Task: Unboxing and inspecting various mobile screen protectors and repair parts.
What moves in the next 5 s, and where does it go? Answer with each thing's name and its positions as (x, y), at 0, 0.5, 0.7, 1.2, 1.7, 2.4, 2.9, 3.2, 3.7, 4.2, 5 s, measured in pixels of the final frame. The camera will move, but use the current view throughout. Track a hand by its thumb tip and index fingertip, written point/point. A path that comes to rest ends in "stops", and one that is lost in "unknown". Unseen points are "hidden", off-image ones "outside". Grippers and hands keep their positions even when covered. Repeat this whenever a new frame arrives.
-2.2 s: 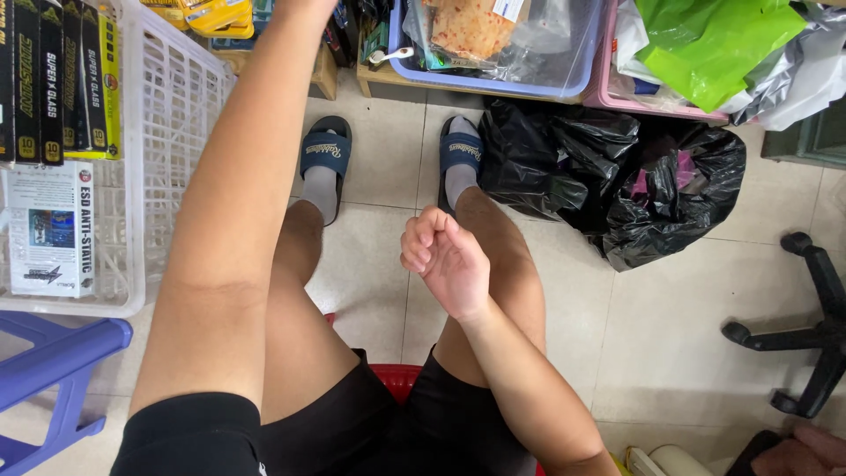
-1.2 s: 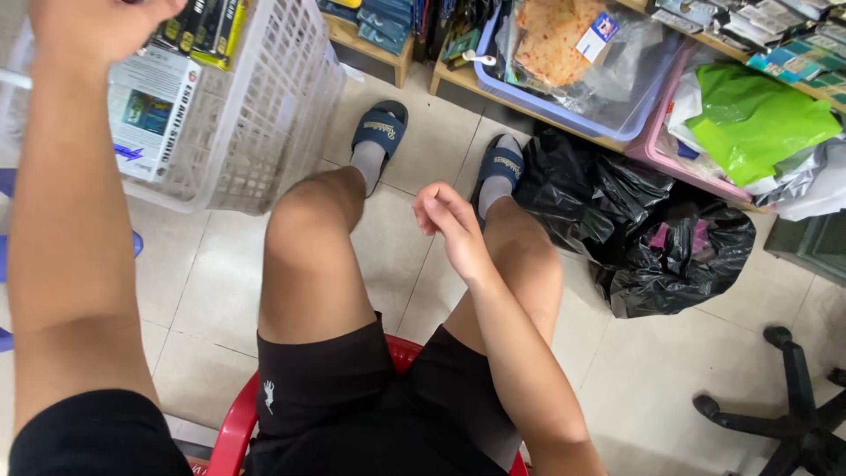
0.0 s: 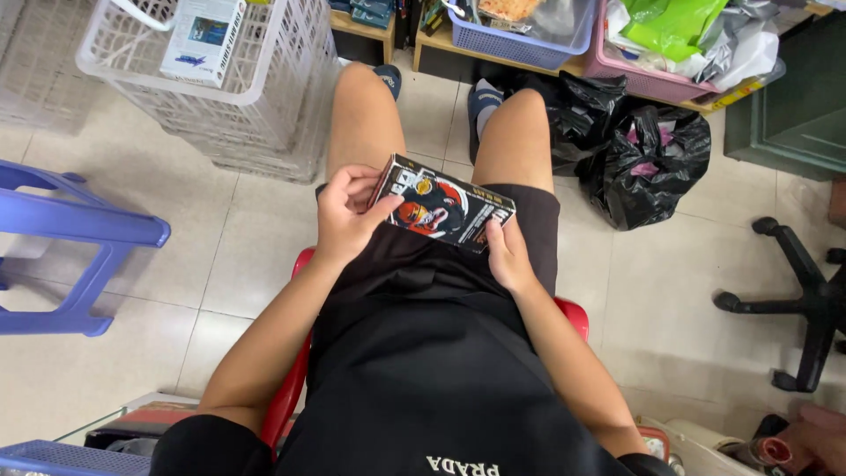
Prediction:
black HD Glass cardboard box: (443, 205) (441, 216) (439, 208) (418, 254) (448, 270) (452, 237) (404, 250) (313, 195) (382, 216) (391, 220) (382, 291)
stack of white protector sleeves: hidden hidden hidden hidden hidden hidden (512, 243) (607, 258) (564, 291) (571, 282) (549, 330)
left hand: (396, 198)/(380, 175) (398, 206)/(385, 184) (397, 200)/(365, 197) (406, 260)/(389, 156) (436, 300)/(462, 222) (425, 253)/(426, 216) (325, 209)/(323, 180) (209, 160)/(252, 140) (300, 165)/(314, 164) (343, 193)/(327, 166) (424, 298)/(437, 203)
right hand: (492, 220)/(485, 201) (491, 216)/(488, 200) (491, 213)/(488, 199) (444, 268)/(461, 238) (460, 265)/(465, 246) (512, 213)/(492, 184) (512, 226)/(501, 201) (610, 231)/(612, 206) (575, 280)/(591, 263) (617, 267)/(621, 256) (635, 258)/(630, 258)

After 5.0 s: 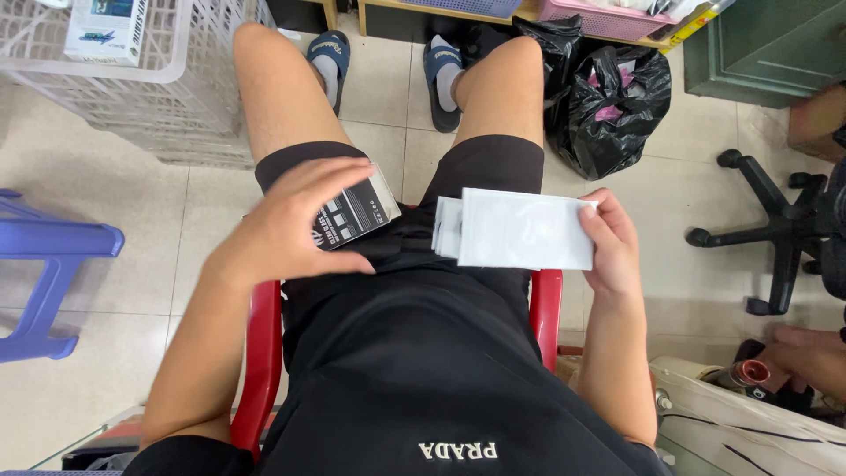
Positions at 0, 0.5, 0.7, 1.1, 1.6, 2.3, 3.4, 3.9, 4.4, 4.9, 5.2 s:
white translucent sleeve: (526, 230) (389, 262) (390, 289) (398, 258) (394, 220) (371, 276) (367, 298) (419, 221) (412, 250) (414, 235) (398, 224)
black HD Glass screen protector with red graphic: hidden hidden hidden (452, 244) (488, 220) (412, 171) (425, 203) (439, 238) (592, 183) (586, 193) (566, 206)
left hand: (369, 268)/(369, 165) (403, 336)/(441, 209) (414, 348)/(442, 245) (406, 308)/(446, 225) (402, 194)/(456, 168) (357, 158)/(442, 167) (397, 166)/(455, 206) (423, 235)/(453, 239) (410, 243)/(451, 200) (403, 219)/(434, 185) (387, 211)/(422, 165)
right hand: (588, 205)/(583, 207) (452, 227)/(454, 194) (422, 284)/(431, 266) (474, 238)/(495, 225) (560, 153)/(632, 118) (440, 238)/(441, 175) (502, 202)/(431, 133) (480, 211)/(481, 178) (641, 172)/(657, 142) (660, 190)/(704, 167) (637, 198)/(676, 193)

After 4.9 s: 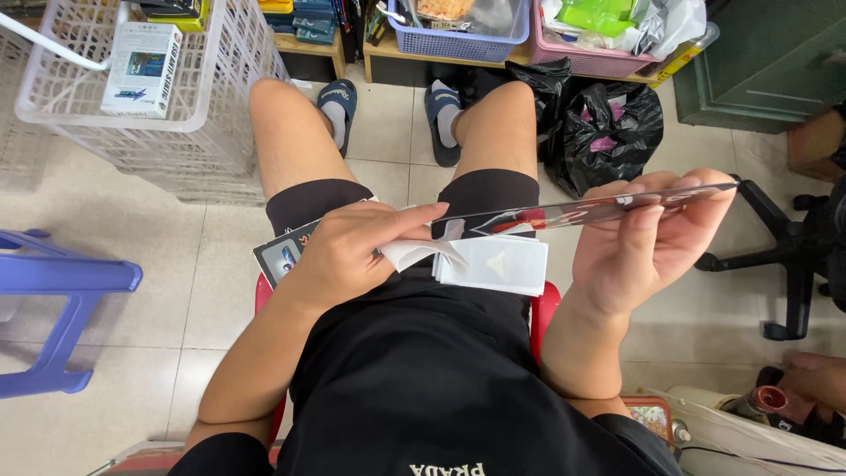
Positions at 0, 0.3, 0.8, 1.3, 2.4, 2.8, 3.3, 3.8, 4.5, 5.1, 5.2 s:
black HD Glass cardboard box: (291, 251) (291, 251) (291, 251) (291, 251) (346, 248) (356, 231) (350, 217) (358, 223) (351, 224) (359, 231) (361, 230)
white translucent sleeve: (420, 253) (405, 243) (402, 227) (393, 227) (443, 195) (412, 194) (433, 205) (437, 192) (441, 193) (437, 202) (439, 200)
black HD Glass screen protector with red graphic: (582, 212) (562, 223) (533, 187) (422, 223) (449, 195) (420, 194) (439, 205) (442, 192) (446, 193) (441, 202) (443, 200)
left hand: (411, 238)/(438, 206) (395, 232)/(427, 187) (411, 230)/(419, 172) (414, 213)/(414, 202) (369, 282)/(379, 223) (379, 257)/(350, 178) (375, 240)/(343, 157) (383, 247)/(373, 175) (377, 250)/(362, 171) (392, 251)/(378, 177) (394, 250)/(379, 175)
right hand: (650, 207)/(690, 185) (627, 214)/(665, 209) (598, 178)/(636, 172) (436, 227)/(432, 201) (478, 194)/(498, 184) (462, 204)/(484, 191) (471, 215)/(493, 195) (476, 192)/(500, 180) (490, 195)/(516, 182) (476, 200)/(500, 184) (472, 199)/(497, 181)

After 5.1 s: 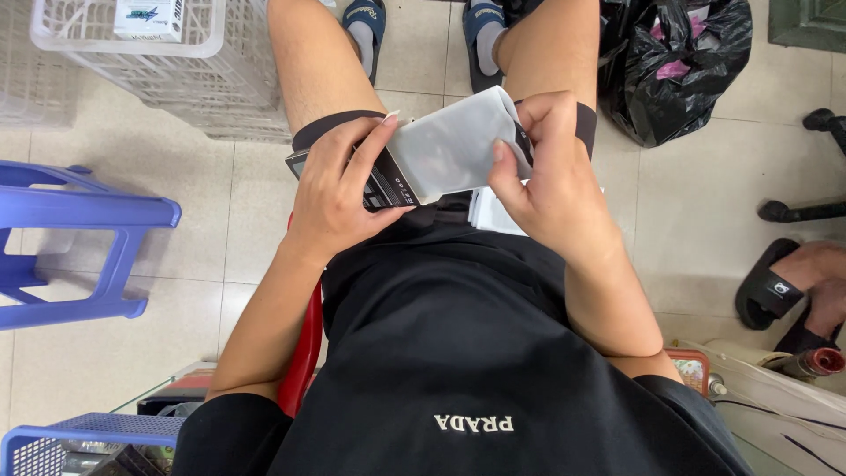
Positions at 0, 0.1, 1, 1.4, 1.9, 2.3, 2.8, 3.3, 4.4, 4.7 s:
black HD Glass cardboard box: (370, 178) (372, 177) (364, 171) (282, 231) stops
white translucent sleeve: hidden hidden (572, 186) (502, 205) (461, 193) (398, 225) (424, 218) (429, 227) (415, 203) (378, 162)
black Super X Glass screen protector with gold graphic: hidden hidden hidden hidden hidden hidden hidden hidden (476, 189) (431, 121)
left hand: (410, 201)/(391, 118) (412, 200)/(392, 114) (412, 213)/(387, 125) (481, 252)/(517, 168) (433, 276)/(481, 179) (455, 274)/(413, 158) (418, 256)/(464, 151) (423, 251)/(472, 209) (426, 203)/(511, 160) (385, 144)/(473, 129)
right hand: (502, 143)/(531, 123) (498, 141)/(528, 119) (609, 181)/(622, 160) (531, 184)/(565, 142) (490, 186)/(497, 165) (465, 166)/(442, 138) (464, 216)/(473, 198) (471, 223)/(468, 202) (518, 131)/(517, 103) (470, 195)/(490, 120)

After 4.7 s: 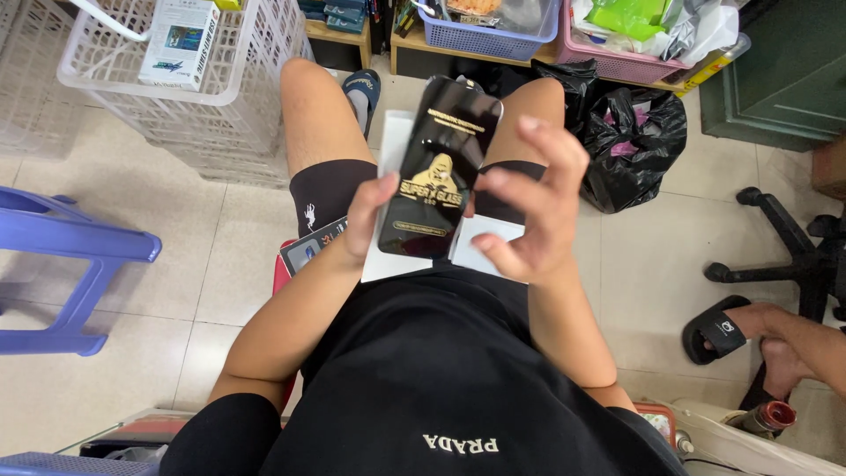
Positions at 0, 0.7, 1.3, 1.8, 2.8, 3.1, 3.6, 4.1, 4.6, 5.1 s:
black HD Glass cardboard box: (320, 245) (320, 245) (320, 245) (320, 245) (320, 245) (320, 245) (320, 245) (368, 230) (344, 210) (375, 236)
white translucent sleeve: (391, 198) (403, 202) (431, 183) (465, 215) (444, 211) (442, 210) (454, 200) (492, 173) (445, 240) (420, 228)
black Super X Glass screen protector with gold graphic: (440, 168) (443, 170) (469, 203) (496, 225) (543, 194) (483, 188) (460, 200) (495, 173) (447, 240) (420, 228)
left hand: (401, 183)/(474, 178) (395, 162)/(449, 177) (429, 188)/(487, 219) (465, 216)/(473, 202) (439, 202)/(443, 182) (446, 203)/(448, 189) (444, 192)/(444, 180) (384, 267)/(390, 204) (369, 227)/(340, 170) (414, 271)/(384, 195)
right hand: (475, 230)/(494, 170) (449, 268)/(412, 174) (559, 198)/(508, 99) (518, 214)/(525, 195) (572, 179)/(633, 163) (482, 195)/(498, 156) (451, 208)/(467, 148) (515, 169)/(542, 166) (464, 253)/(489, 247) (454, 294)/(482, 195)

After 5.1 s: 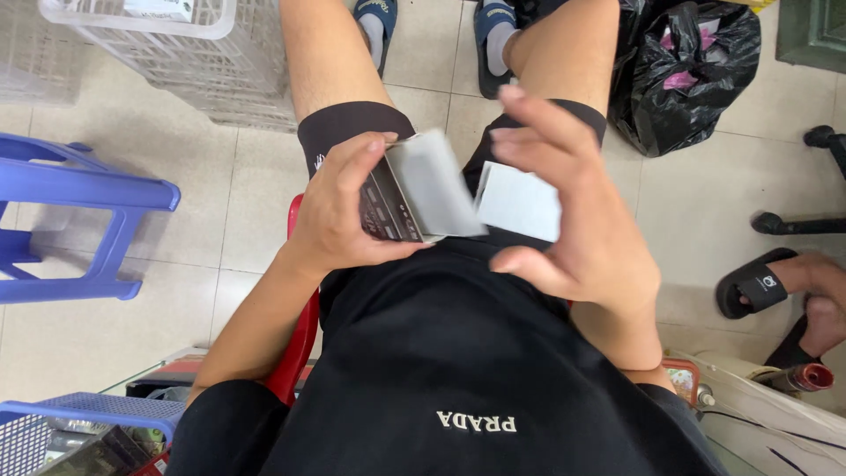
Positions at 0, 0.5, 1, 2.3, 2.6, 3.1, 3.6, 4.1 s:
black HD Glass cardboard box: (381, 196) (403, 184) (404, 175) (279, 269) stops
stack of white protector sleeves: (520, 202) (537, 195) (527, 284) stops
white translucent sleeve: hidden (540, 198) (568, 189) (425, 259) (435, 244) (434, 202) (397, 230) (361, 244)
pale blue screen protector: hidden hidden hidden hidden (484, 237) (470, 230) (452, 203) (402, 120)
left hand: (428, 232)/(390, 148) (427, 226)/(425, 131) (424, 197)/(414, 132) (436, 300)/(482, 235) (444, 277)/(497, 207) (445, 179)/(494, 159) (400, 204)/(489, 193) (337, 139)/(455, 105)
right hand: (469, 261)/(504, 146) (555, 227)/(603, 164) (609, 188)/(637, 159) (469, 271)/(477, 255) (496, 239)/(509, 224) (568, 146)/(563, 152) (535, 131)/(531, 136) (399, 288)/(378, 238)

